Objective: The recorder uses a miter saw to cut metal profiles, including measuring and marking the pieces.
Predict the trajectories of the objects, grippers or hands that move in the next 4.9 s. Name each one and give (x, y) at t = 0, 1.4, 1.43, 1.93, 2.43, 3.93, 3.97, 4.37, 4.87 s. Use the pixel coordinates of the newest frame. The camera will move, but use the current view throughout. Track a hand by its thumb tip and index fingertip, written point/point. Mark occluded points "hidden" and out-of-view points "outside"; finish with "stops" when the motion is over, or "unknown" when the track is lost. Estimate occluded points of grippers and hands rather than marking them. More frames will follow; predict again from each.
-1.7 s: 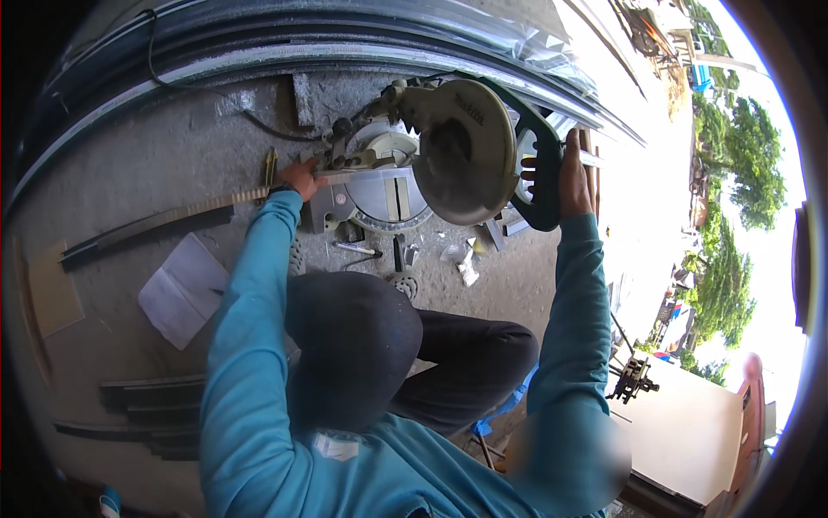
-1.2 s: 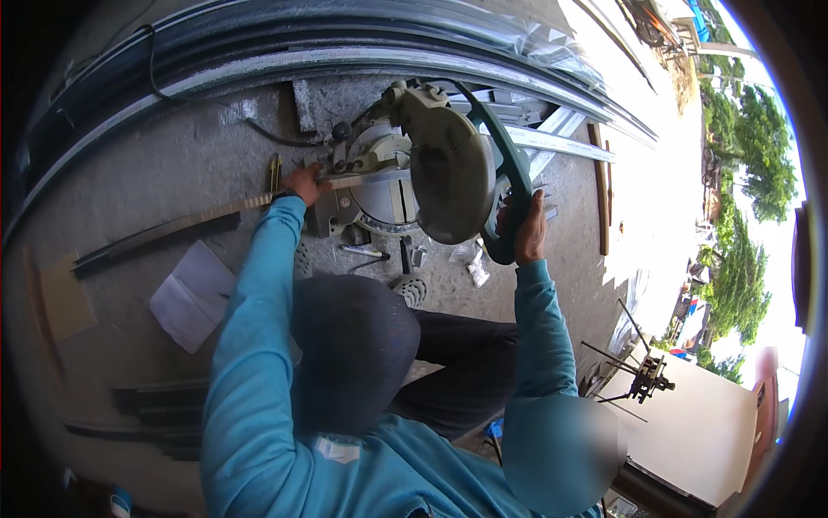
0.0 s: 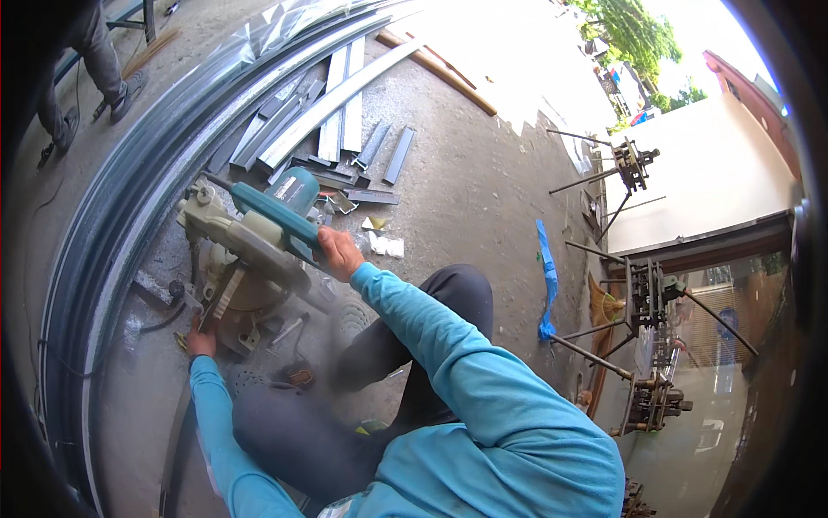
Makita miter saw: (252, 246) (234, 212) stops
long silver aluminum profile: (185, 388) (172, 429) (171, 429) (174, 445) (175, 441) stops
left hand: (215, 321)/(197, 313) (213, 329)/(199, 328) (212, 330)/(198, 329) (211, 336)/(199, 339) stops
right hand: (321, 231)/(319, 243) (335, 150)/(335, 152) (325, 167)/(324, 166) (287, 214)/(279, 212) (292, 222)/(287, 217) (289, 250)/(287, 240) (288, 251)/(287, 238) (287, 263)/(287, 258) (282, 250)/(281, 228)

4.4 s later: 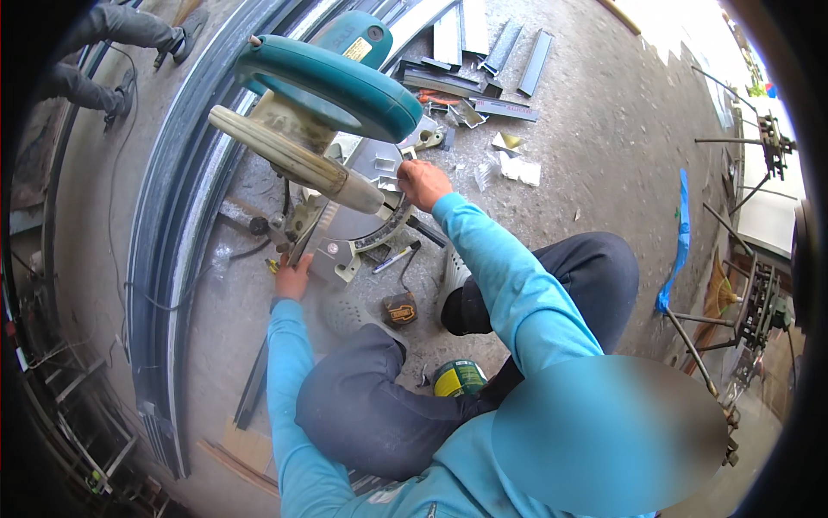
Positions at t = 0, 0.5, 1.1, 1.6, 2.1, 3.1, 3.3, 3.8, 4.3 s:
long silver aluminum profile: (264, 343) (269, 340) (275, 325) (277, 325) (287, 447) stops
small cut aluminum bracket: (387, 174) (388, 163) (453, 210) (461, 207) (448, 230) (260, 470) (275, 456) (309, 429) (295, 454)
left hand: (309, 256)/(295, 254) (316, 256)/(301, 253) (319, 249)/(301, 244) (314, 254)/(296, 248) (289, 291)/(275, 278) (293, 478)/(248, 494) (294, 461)/(256, 467) (302, 437)/(301, 430) (287, 461)/(286, 458)
right hand: (405, 181)/(405, 175) (400, 165)/(398, 140) (460, 210)/(465, 206) (458, 210)/(463, 188) (457, 219)/(441, 207) (259, 461)/(253, 447) (283, 461)/(265, 433) (268, 431)/(231, 402) (274, 411)/(259, 378)

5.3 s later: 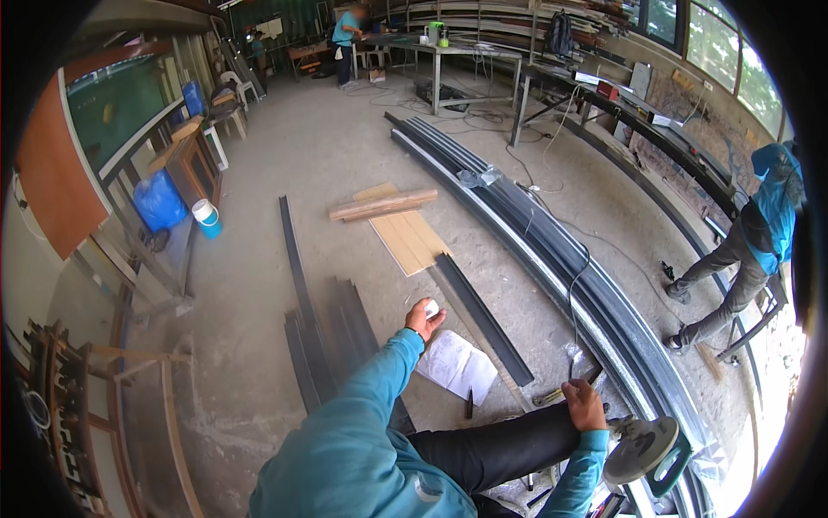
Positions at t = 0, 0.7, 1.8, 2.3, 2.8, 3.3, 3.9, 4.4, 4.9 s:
small cut aluminum bracket: (431, 308) (429, 310) (432, 316) (432, 319) (428, 316) (407, 309) (422, 303) (400, 253) (392, 200)
left hand: (427, 298)/(430, 303) (422, 300)/(429, 305) (426, 306)/(432, 311) (426, 308)/(432, 313) (426, 307)/(428, 310) (409, 298)/(411, 300) (421, 293)/(426, 295) (401, 252)/(403, 249) (388, 200)/(388, 198)
right hand: (567, 386)/(573, 383) (567, 386)/(573, 385) (569, 387)/(574, 387) (569, 386)/(575, 385) (569, 389)/(574, 388) (586, 414)/(575, 415) outside outside outside

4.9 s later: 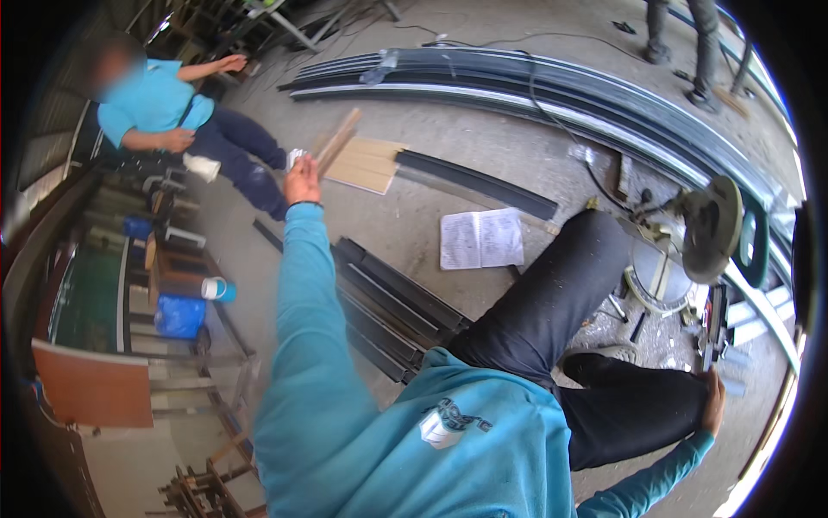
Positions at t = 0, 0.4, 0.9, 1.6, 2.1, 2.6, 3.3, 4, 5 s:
small cut aluminum bracket: (296, 158) (247, 157) (230, 136) hidden hidden hidden hidden hidden hidden
left hand: (292, 162)/(293, 158) (252, 156)/(253, 155) (241, 138)/(238, 137) (489, 203)/(502, 196) (425, 341)/(507, 302) (446, 178)/(457, 164) (463, 162)/(470, 155) (481, 170)/(484, 162) (464, 158)/(470, 153)
right hand: (715, 368)/(701, 376) (713, 370)/(709, 362) (716, 364)/(703, 374) (714, 397)/(718, 387) unknown

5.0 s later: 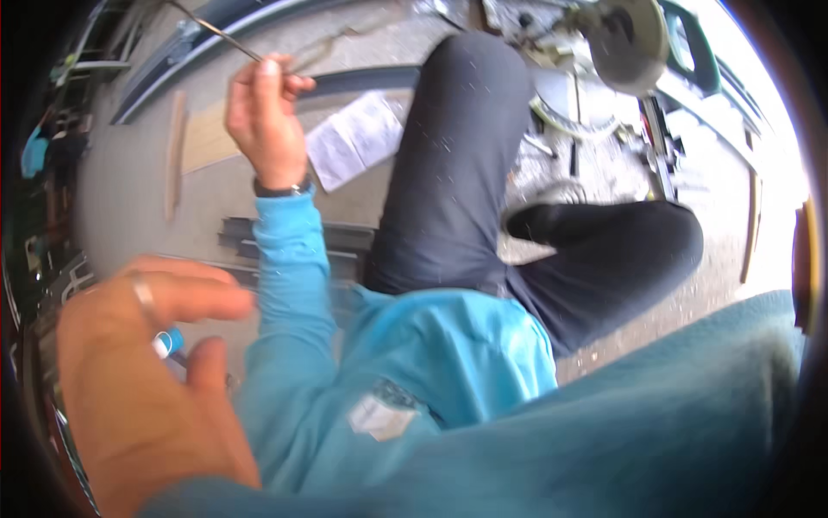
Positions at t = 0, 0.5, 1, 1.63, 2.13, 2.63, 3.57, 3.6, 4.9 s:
left hand: (264, 67)/(274, 57) (283, 78)/(291, 67) (345, 413)/(344, 230) unknown
right hand: (294, 378)/(292, 368) (340, 344)/(334, 332) (727, 385)/(766, 249) unknown

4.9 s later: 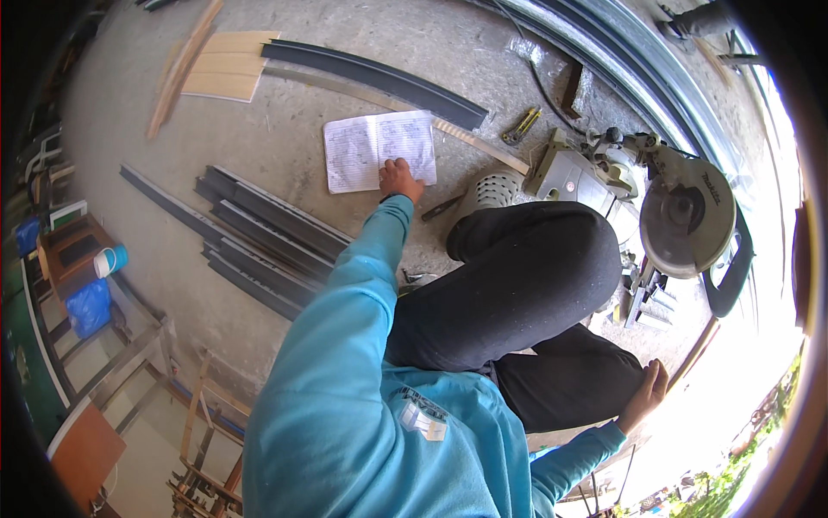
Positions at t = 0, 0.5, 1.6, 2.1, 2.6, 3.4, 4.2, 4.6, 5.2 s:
dark pen: hidden hidden (469, 171) (527, 292) (382, 127) (406, 136) (416, 132) (564, 326) (582, 338)
left hand: (423, 181)/(403, 167) (437, 206)/(430, 192) (480, 172)/(474, 168) (529, 278)/(569, 227) (335, 72)/(385, 94) (415, 147)/(412, 147) (421, 141)/(420, 143) (538, 311)/(530, 282) (433, 174)/(418, 167)
right hand: (657, 366)/(656, 360) (649, 357)/(652, 353) outside (528, 334)/(578, 282) (566, 304)/(631, 275) (564, 303)/(586, 290) (561, 295)/(584, 284) (544, 327)/(579, 261) (616, 366)/(595, 306)

